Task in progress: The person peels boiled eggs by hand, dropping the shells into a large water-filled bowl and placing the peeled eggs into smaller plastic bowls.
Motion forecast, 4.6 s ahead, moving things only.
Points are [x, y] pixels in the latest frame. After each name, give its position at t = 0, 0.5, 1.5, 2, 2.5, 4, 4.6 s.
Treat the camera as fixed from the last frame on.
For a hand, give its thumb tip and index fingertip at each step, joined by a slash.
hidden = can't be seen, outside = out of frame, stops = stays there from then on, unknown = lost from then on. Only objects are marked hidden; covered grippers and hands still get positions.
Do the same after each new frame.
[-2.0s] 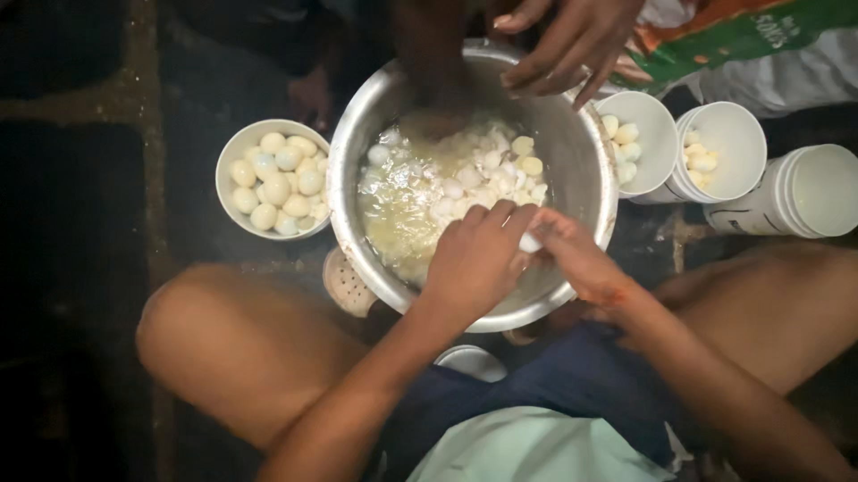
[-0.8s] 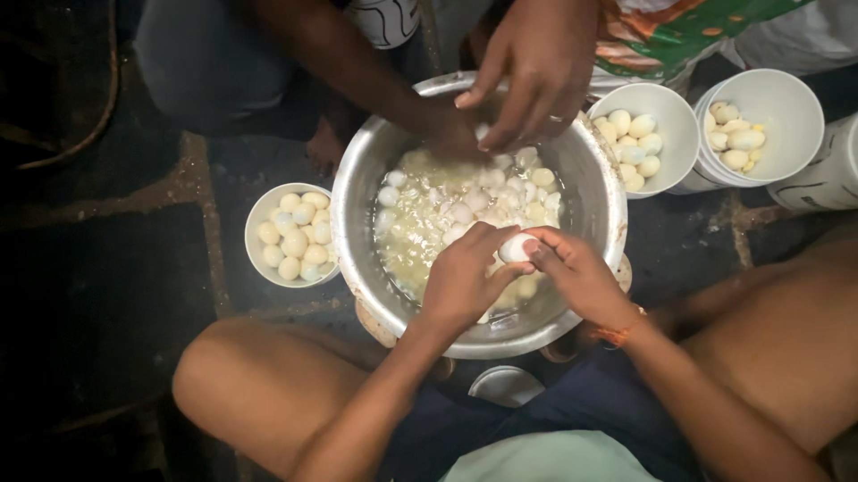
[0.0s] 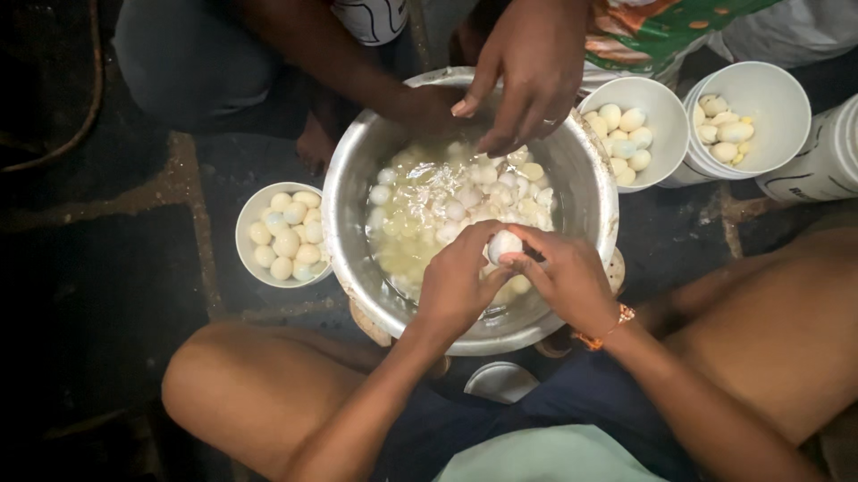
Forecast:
left hand: [515, 269]/[502, 225] [513, 263]/[499, 215] [505, 250]/[497, 220] [511, 259]/[497, 223] [520, 258]/[509, 234] [501, 240]/[509, 238] [505, 223]/[507, 212]
right hand: [506, 259]/[507, 227] [524, 242]/[517, 219] [536, 236]/[534, 225] [513, 248]/[512, 222] [513, 254]/[515, 229] [524, 232]/[503, 233] [494, 273]/[495, 262]

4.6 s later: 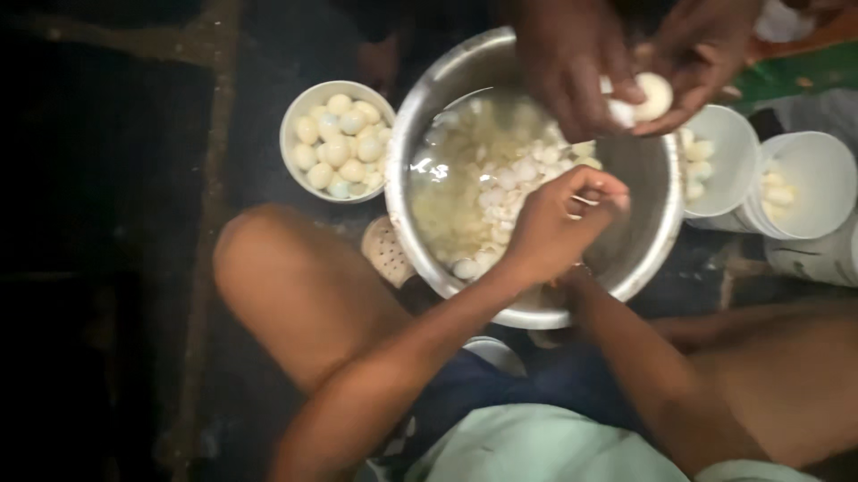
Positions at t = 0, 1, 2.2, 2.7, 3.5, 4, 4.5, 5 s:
boiled egg: hidden hidden [473, 262] [510, 255] [603, 236] [598, 239] [586, 236] [585, 239]
left hand: [621, 201]/[621, 191] [607, 212]/[611, 200] [612, 214]/[617, 201] [616, 226]/[616, 211] [609, 263]/[616, 211] [602, 266]/[617, 219] [597, 257]/[598, 219] [590, 257]/[597, 221]
right hand: [518, 253]/[519, 242] [569, 206]/[549, 196] [476, 273]/[474, 252] [527, 298]/[523, 273] [614, 236]/[598, 226] [602, 243]/[590, 225] [587, 258]/[592, 222] [577, 257]/[583, 221]

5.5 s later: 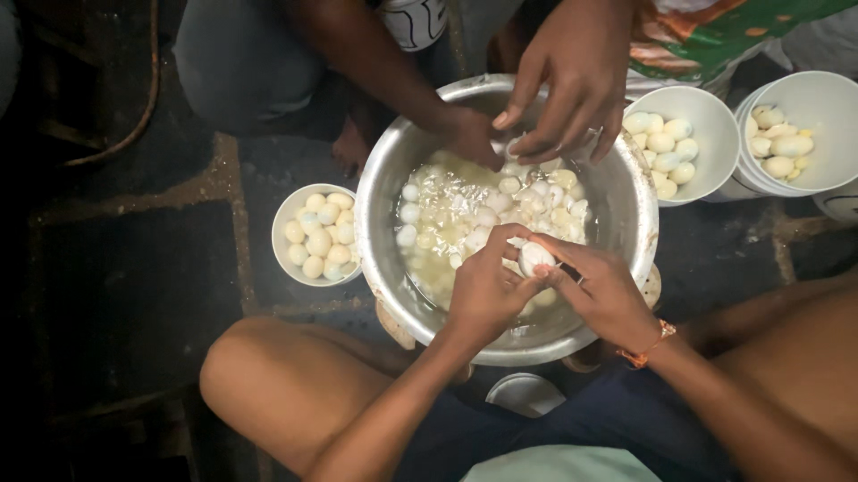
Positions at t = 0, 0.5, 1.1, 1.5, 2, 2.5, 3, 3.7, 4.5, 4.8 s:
boiled egg: [536, 258] [538, 258] [529, 249] [529, 252] [529, 242] [509, 237] hidden hidden [632, 205] hidden
left hand: [554, 273]/[527, 232] [546, 276]/[526, 242] [540, 271]/[527, 229] [542, 279]/[527, 229] [536, 270]/[515, 221] [530, 257]/[513, 217] [567, 275]/[568, 249] [599, 282]/[597, 266] [569, 271]/[572, 256] [514, 240]/[504, 199]
right hand: [543, 271]/[533, 235] [544, 276]/[542, 239] [561, 259]/[553, 235] [554, 267]/[548, 240] [573, 260]/[557, 237] [583, 252]/[576, 212] [552, 270]/[534, 260] [544, 274]/[530, 261] [647, 184]/[625, 186] [627, 189]/[610, 188]

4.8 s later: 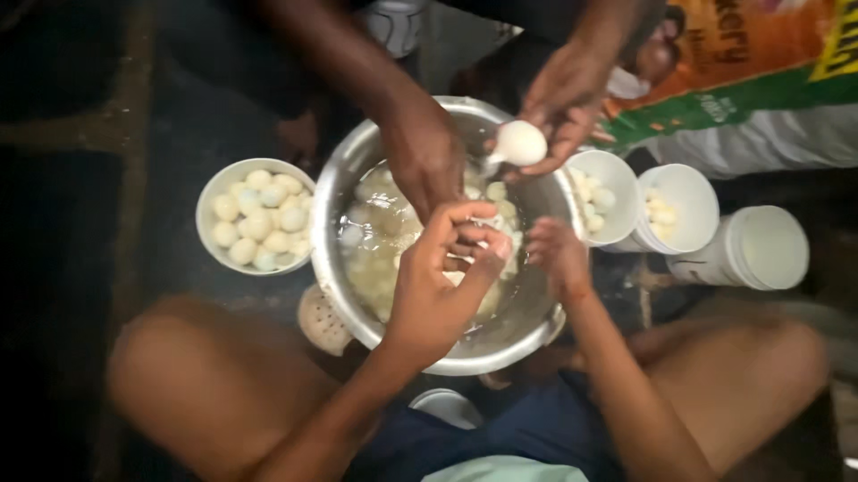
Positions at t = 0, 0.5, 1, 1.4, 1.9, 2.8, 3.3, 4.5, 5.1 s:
boiled egg: hidden hidden hidden hidden [462, 348] [474, 287] [474, 285] [489, 294] [496, 282]
left hand: [500, 252]/[490, 212] [465, 241]/[453, 214] [477, 248]/[476, 237] [475, 249]/[472, 236] [501, 280]/[498, 267] [493, 310]/[497, 271] [487, 310]/[481, 265] [520, 324]/[503, 281] [512, 298]/[489, 257]
right hand: [553, 226]/[538, 223] [447, 318]/[438, 299] [425, 334]/[419, 310] [413, 334]/[408, 308] [472, 356]/[464, 328] [476, 277]/[462, 281] [485, 275]/[469, 270] [484, 293]/[476, 276] [503, 299]/[495, 273]

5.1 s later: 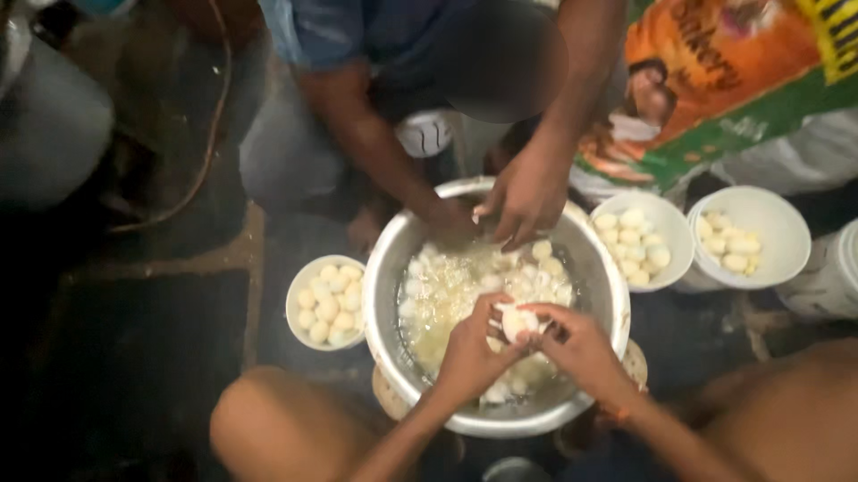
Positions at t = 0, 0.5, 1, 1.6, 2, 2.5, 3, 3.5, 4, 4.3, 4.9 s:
boiled egg: [519, 323] [515, 313] [521, 316] [519, 313] [515, 310] hidden hidden hidden [539, 312] [637, 255] hidden
left hand: [531, 337]/[508, 301] [522, 342]/[517, 295] [528, 341]/[518, 302] [529, 334]/[522, 298] [528, 331]/[520, 290] [555, 408]/[571, 382] [553, 400]/[557, 377] [523, 379]/[522, 351] [534, 391]/[539, 353] [533, 399]/[540, 352] [513, 336]/[506, 295]
right hand: [528, 339]/[522, 315] [534, 326]/[527, 307] [536, 328]/[527, 302] [550, 314]/[547, 303] [551, 302]/[542, 294] [543, 342]/[545, 335] [537, 342]/[538, 353] [502, 328]/[502, 340] [545, 291]/[535, 297] [659, 253]/[629, 245] [537, 380]/[535, 368]

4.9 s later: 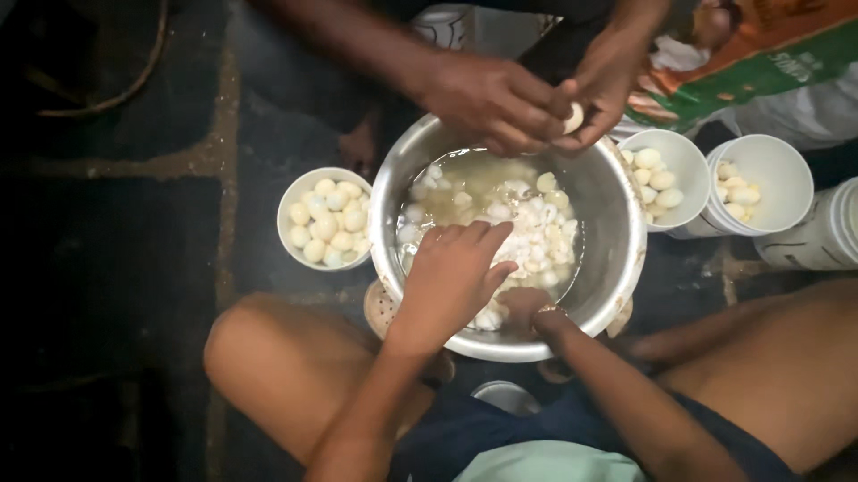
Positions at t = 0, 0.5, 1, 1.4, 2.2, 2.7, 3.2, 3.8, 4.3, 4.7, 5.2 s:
boiled egg: hidden hidden hidden [542, 293] [533, 249] [534, 255] [534, 262] [530, 262] [528, 266] [524, 262] [520, 266]
left hand: [511, 272]/[509, 226] [516, 281]/[516, 239] [513, 286]/[509, 248] [522, 296]/[520, 260] [540, 275]/[541, 232] [542, 278]/[541, 238] [546, 287]/[537, 239] [554, 291]/[533, 244] [544, 279]/[523, 252] [541, 271]/[523, 251] [542, 274]/[518, 257]
right hand: [505, 318]/[503, 306] [495, 313]/[493, 295] [509, 317]/[505, 295] [531, 307]/[533, 290] [544, 258]/[528, 238] [542, 254]/[523, 248] [549, 251]/[530, 250] [537, 264]/[528, 254] [532, 275]/[527, 249] [534, 270]/[523, 245] [533, 274]/[528, 252]

